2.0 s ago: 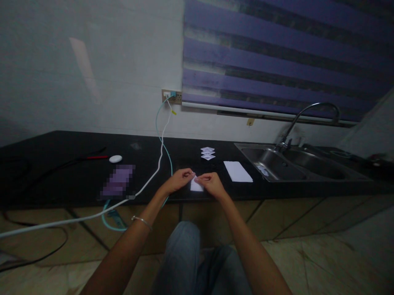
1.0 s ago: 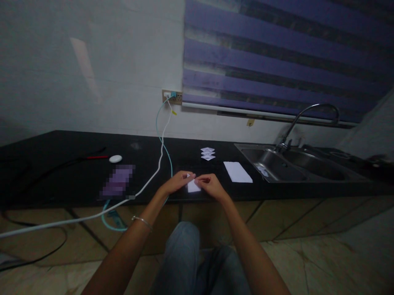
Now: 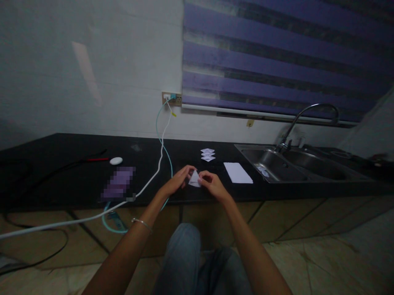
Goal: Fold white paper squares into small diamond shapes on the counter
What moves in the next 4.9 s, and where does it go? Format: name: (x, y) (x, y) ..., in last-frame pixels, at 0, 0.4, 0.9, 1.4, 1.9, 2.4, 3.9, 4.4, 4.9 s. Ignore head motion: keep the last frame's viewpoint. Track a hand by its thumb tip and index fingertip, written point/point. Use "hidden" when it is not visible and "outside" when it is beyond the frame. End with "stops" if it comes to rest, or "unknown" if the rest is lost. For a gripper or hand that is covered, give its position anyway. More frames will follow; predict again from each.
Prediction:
white folded paper: (195, 179) (195, 180) (194, 185) (199, 187) (193, 172) (196, 177) stops
left hand: (191, 169)/(195, 173) (192, 170)/(196, 173) (194, 174)/(192, 180) (198, 184)/(190, 193) (193, 172)/(193, 178) (196, 181)/(194, 186) (196, 179)/(194, 168) (196, 181)/(194, 174) (195, 180)/(191, 177)
right hand: (199, 180)/(199, 179) (199, 181)/(201, 181) (199, 180)/(200, 179) (201, 177)/(202, 172) (200, 177)/(198, 168) (200, 179)/(201, 169) (199, 180)/(198, 178) stops

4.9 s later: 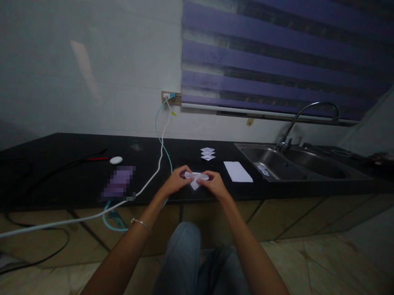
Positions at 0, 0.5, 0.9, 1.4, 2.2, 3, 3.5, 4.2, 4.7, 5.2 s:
left hand: (195, 179)/(191, 176) (197, 181)/(195, 179) (195, 177)/(194, 177) (197, 180)/(195, 181) (193, 174)/(194, 173) (192, 177)/(193, 177) (190, 170)/(192, 173) (196, 181)/(192, 189) stops

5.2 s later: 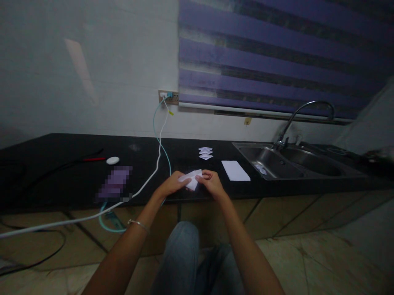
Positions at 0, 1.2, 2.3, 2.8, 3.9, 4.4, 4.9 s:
white folded paper: (193, 179) (194, 172) (194, 171) (193, 169) (192, 168) (193, 168) (195, 171)
left hand: (193, 179)/(191, 188) (191, 175)/(192, 172) (190, 172)/(190, 176) (189, 170)/(189, 172) (187, 168)/(188, 170) (188, 169)/(189, 171) (190, 173)/(190, 173)
right hand: (196, 177)/(197, 176) (204, 172)/(201, 169) (201, 174)/(199, 177) (203, 173)/(200, 173) (205, 172)/(205, 170) (205, 172)/(206, 171) (202, 173)/(205, 169)

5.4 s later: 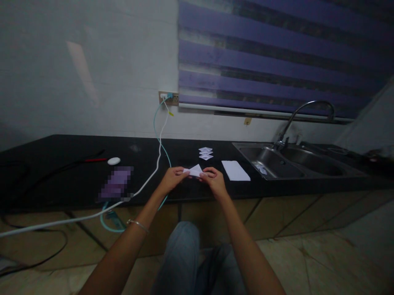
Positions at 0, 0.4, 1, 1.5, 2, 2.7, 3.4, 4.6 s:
left hand: (190, 173)/(191, 174) (193, 175)/(193, 179) (192, 176)/(189, 186) (184, 164)/(186, 185) (184, 163)/(188, 179) (187, 170)/(185, 170) (188, 171)/(186, 173) (194, 179)/(191, 182)
right hand: (201, 174)/(204, 171) (200, 175)/(202, 173) (197, 179)/(199, 176) (199, 177)/(200, 175) (199, 176)/(200, 175) (198, 178)/(196, 176) (197, 181)/(196, 178) (198, 178)/(201, 176)

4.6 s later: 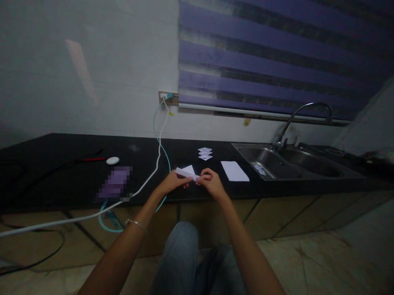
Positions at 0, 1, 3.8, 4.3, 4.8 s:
white folded paper: (188, 172) (187, 173) (185, 190) (186, 189) (188, 184)
right hand: (197, 179)/(201, 176) (196, 177)/(195, 175) (192, 181)/(191, 182) (193, 180)/(193, 184) (195, 178)/(195, 178)

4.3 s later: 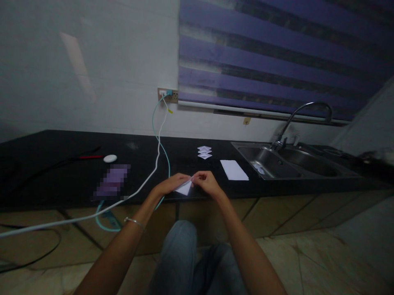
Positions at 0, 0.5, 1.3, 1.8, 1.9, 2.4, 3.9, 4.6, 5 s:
white folded paper: (185, 188) (187, 183) (187, 184) (195, 178) (195, 178) (196, 175) (191, 176) stops
left hand: (191, 179)/(191, 186) (192, 176)/(189, 184) (193, 177)/(193, 184) (192, 176)/(187, 187) (192, 176)/(187, 187) (191, 173)/(190, 178) (193, 176)/(193, 169) (193, 180)/(196, 175) (190, 167)/(192, 177)
right hand: (192, 179)/(192, 183) (194, 177)/(194, 177) (192, 178)/(192, 179) (201, 173)/(202, 176) (202, 172)/(203, 175) (204, 170)/(205, 173) (191, 176)/(190, 182) (195, 177)/(194, 177) (194, 177)/(190, 177)

